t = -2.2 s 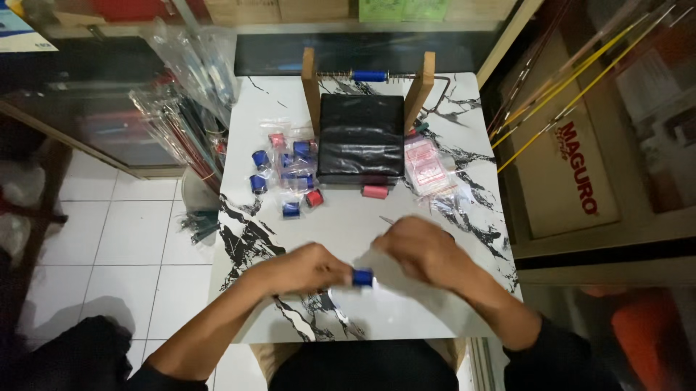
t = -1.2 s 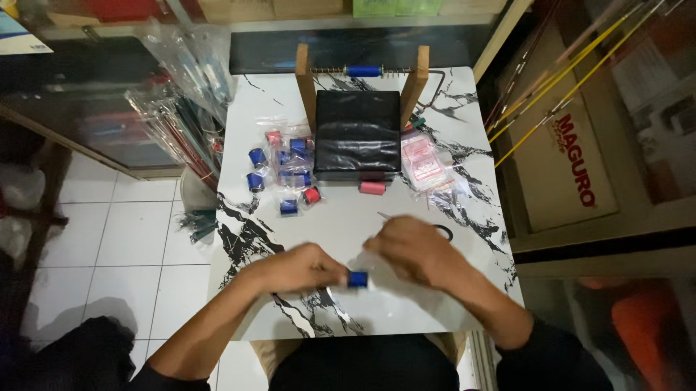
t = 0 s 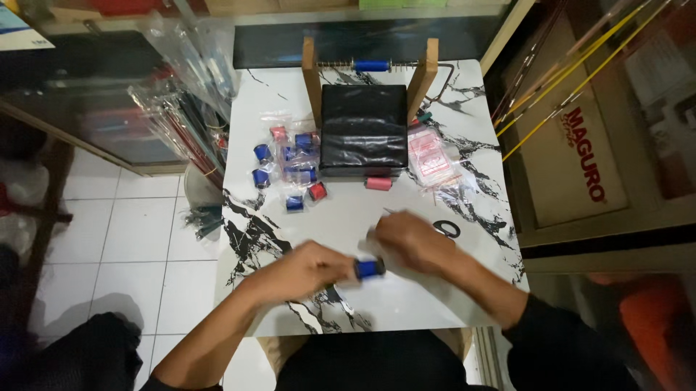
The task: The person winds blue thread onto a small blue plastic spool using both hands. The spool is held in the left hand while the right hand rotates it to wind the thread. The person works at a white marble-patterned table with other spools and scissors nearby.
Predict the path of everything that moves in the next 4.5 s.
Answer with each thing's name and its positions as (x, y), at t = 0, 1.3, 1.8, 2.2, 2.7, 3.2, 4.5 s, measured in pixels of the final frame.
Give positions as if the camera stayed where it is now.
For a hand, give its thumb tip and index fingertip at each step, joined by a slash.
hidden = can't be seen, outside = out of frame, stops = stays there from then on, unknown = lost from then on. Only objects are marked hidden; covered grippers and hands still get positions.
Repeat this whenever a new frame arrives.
small blue thread spool: (369, 268) (354, 267) (356, 264) (353, 241) (361, 245) (374, 246) (393, 255)
left hand: (345, 270)/(359, 268) (336, 269)/(345, 268) (339, 268)/(346, 267) (336, 249)/(342, 248) (342, 252)/(350, 253) (357, 253)/(362, 249) (369, 260)/(382, 260)
right hand: (383, 241)/(377, 246) (388, 257)/(378, 264) (382, 271)/(362, 272) (371, 279)/(364, 282) (374, 274)/(366, 278) (390, 268)/(388, 280) (402, 229)/(394, 228)

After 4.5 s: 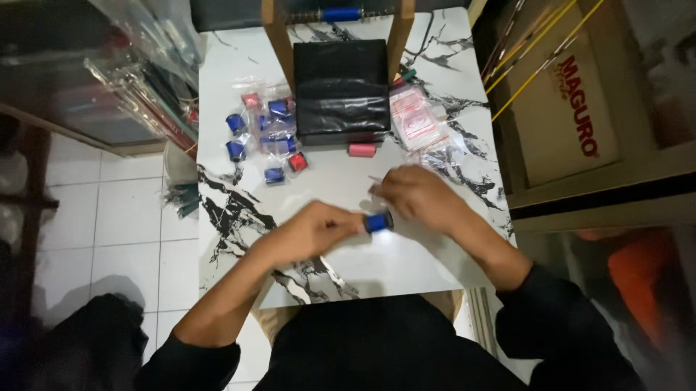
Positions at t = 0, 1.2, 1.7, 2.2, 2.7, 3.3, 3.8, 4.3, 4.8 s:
small blue thread spool: (377, 223) (348, 213) (341, 208) (342, 215) (343, 220) (353, 228) (350, 230) (350, 228) (345, 224)
left hand: (353, 229)/(367, 228) (329, 219)/(339, 214) (321, 220)/(330, 214) (323, 224)/(331, 221) (325, 227)/(335, 220) (331, 234)/(344, 228) (332, 238)/(344, 229) (331, 236)/(342, 229) (327, 231)/(340, 224)
right hand: (386, 195)/(378, 195) (367, 229)/(358, 235) (355, 221)/(342, 223) (353, 223)/(346, 225) (356, 228)/(349, 235) (370, 192)/(344, 190) (367, 196)/(346, 195) (362, 192)/(351, 195) (356, 191)/(350, 192)

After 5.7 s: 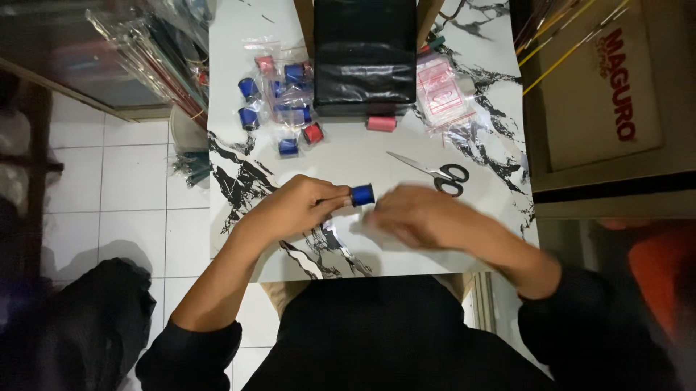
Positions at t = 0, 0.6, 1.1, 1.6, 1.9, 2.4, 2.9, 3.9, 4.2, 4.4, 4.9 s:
small blue thread spool: (362, 195) (356, 198) (335, 174) (356, 208) (363, 219) (347, 182) (369, 210) (362, 181) (385, 226) (369, 190) (372, 184)
left hand: (341, 203)/(355, 195) (333, 210)/(339, 215) (325, 189)/(331, 175) (336, 222)/(350, 222) (349, 229)/(352, 238) (336, 191)/(340, 180) (356, 220)/(358, 217) (349, 190)/(356, 182) (367, 230)/(374, 228) (348, 206)/(359, 201) (348, 198)/(357, 202)
right hand: (384, 227)/(368, 233) (389, 215)/(369, 215) (366, 224)/(352, 222) (386, 216)/(375, 211) (377, 207)/(360, 205) (367, 226)/(356, 227) (375, 192)/(366, 193) (368, 224)/(359, 226) (390, 180)/(379, 184) (369, 221)/(355, 220) (378, 214)/(369, 214)

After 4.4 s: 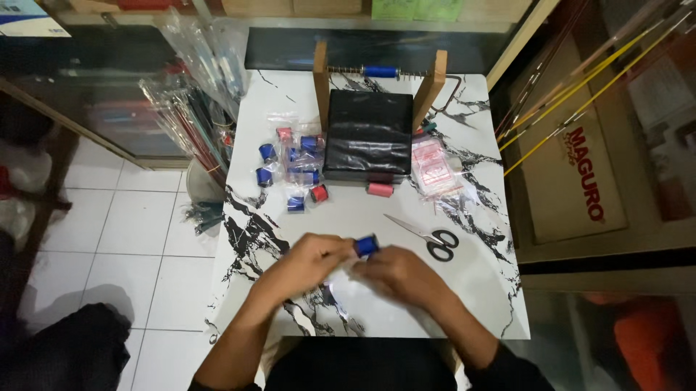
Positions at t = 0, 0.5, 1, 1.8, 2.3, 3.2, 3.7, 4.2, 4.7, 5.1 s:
small blue thread spool: (367, 245) (369, 240) (375, 257) (378, 287) (376, 281) (355, 229) (333, 207) (329, 199) (338, 210) (324, 208)
left hand: (347, 258)/(357, 254) (347, 251)/(355, 256) (354, 264)/(365, 258) (362, 288)/(366, 285) (358, 283)/(363, 284) (340, 236)/(348, 230) (321, 215)/(328, 209) (316, 209)/(324, 209) (322, 221)/(332, 218) (309, 217)/(318, 213)
right hand: (365, 274)/(351, 273) (374, 269)/(365, 268) (382, 264)/(380, 267) (384, 257)/(385, 261) (391, 251)/(369, 244) (391, 261)/(378, 261) (398, 265)/(398, 267) (406, 261)/(405, 261) (372, 240)/(368, 221) (341, 245)/(332, 242)

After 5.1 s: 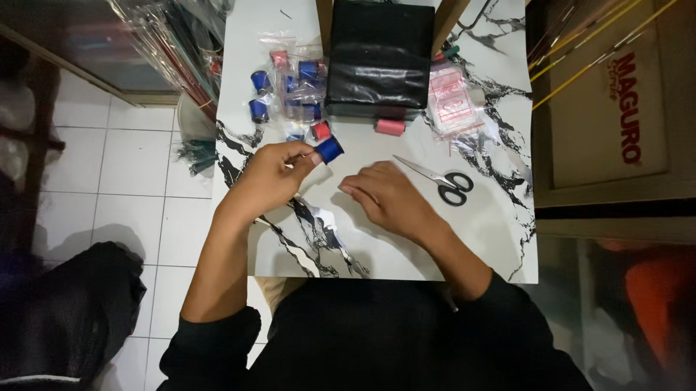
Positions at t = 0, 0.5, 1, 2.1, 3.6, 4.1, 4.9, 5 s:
small blue thread spool: (328, 150) (352, 177) (361, 193) (353, 193) (379, 197) (369, 195) (384, 213) (375, 199)
left hand: (311, 159)/(321, 155) (333, 187)/(343, 181) (339, 201)/(350, 192) (330, 204)/(340, 200) (357, 203)/(368, 195) (350, 203)/(360, 196) (360, 216)/(373, 210) (355, 202)/(369, 195)
right hand: (347, 190)/(338, 187) (362, 216)/(353, 218) (368, 209)/(361, 214) (361, 233)/(358, 235) (391, 246)/(384, 246) (388, 236)/(373, 235) (396, 208)/(387, 205) (383, 230)/(377, 232)

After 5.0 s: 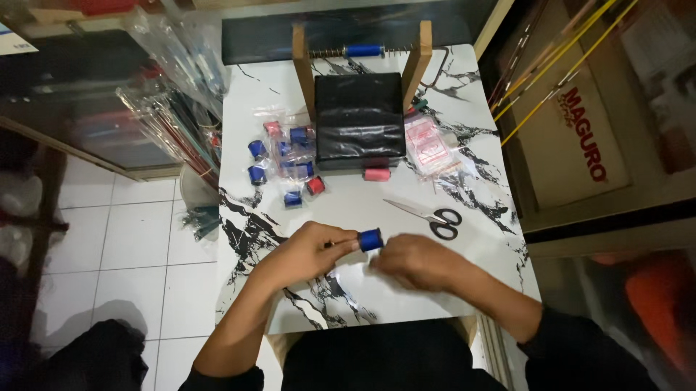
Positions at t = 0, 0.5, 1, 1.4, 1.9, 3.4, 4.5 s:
small blue thread spool: (371, 240) (366, 232) (361, 233) (366, 239) (366, 251) (355, 243) (370, 278)
left hand: (353, 245)/(365, 236) (348, 240)/(358, 233) (343, 242)/(353, 234) (347, 246)/(358, 239) (348, 257)/(358, 250) (340, 251)/(346, 247) (349, 282)/(357, 279)
right hand: (382, 269)/(377, 271) (385, 260)/(377, 261) (379, 260)/(376, 263) (390, 258)/(383, 258) (383, 257)/(379, 258) (380, 278)/(377, 283) (386, 240)/(375, 240)

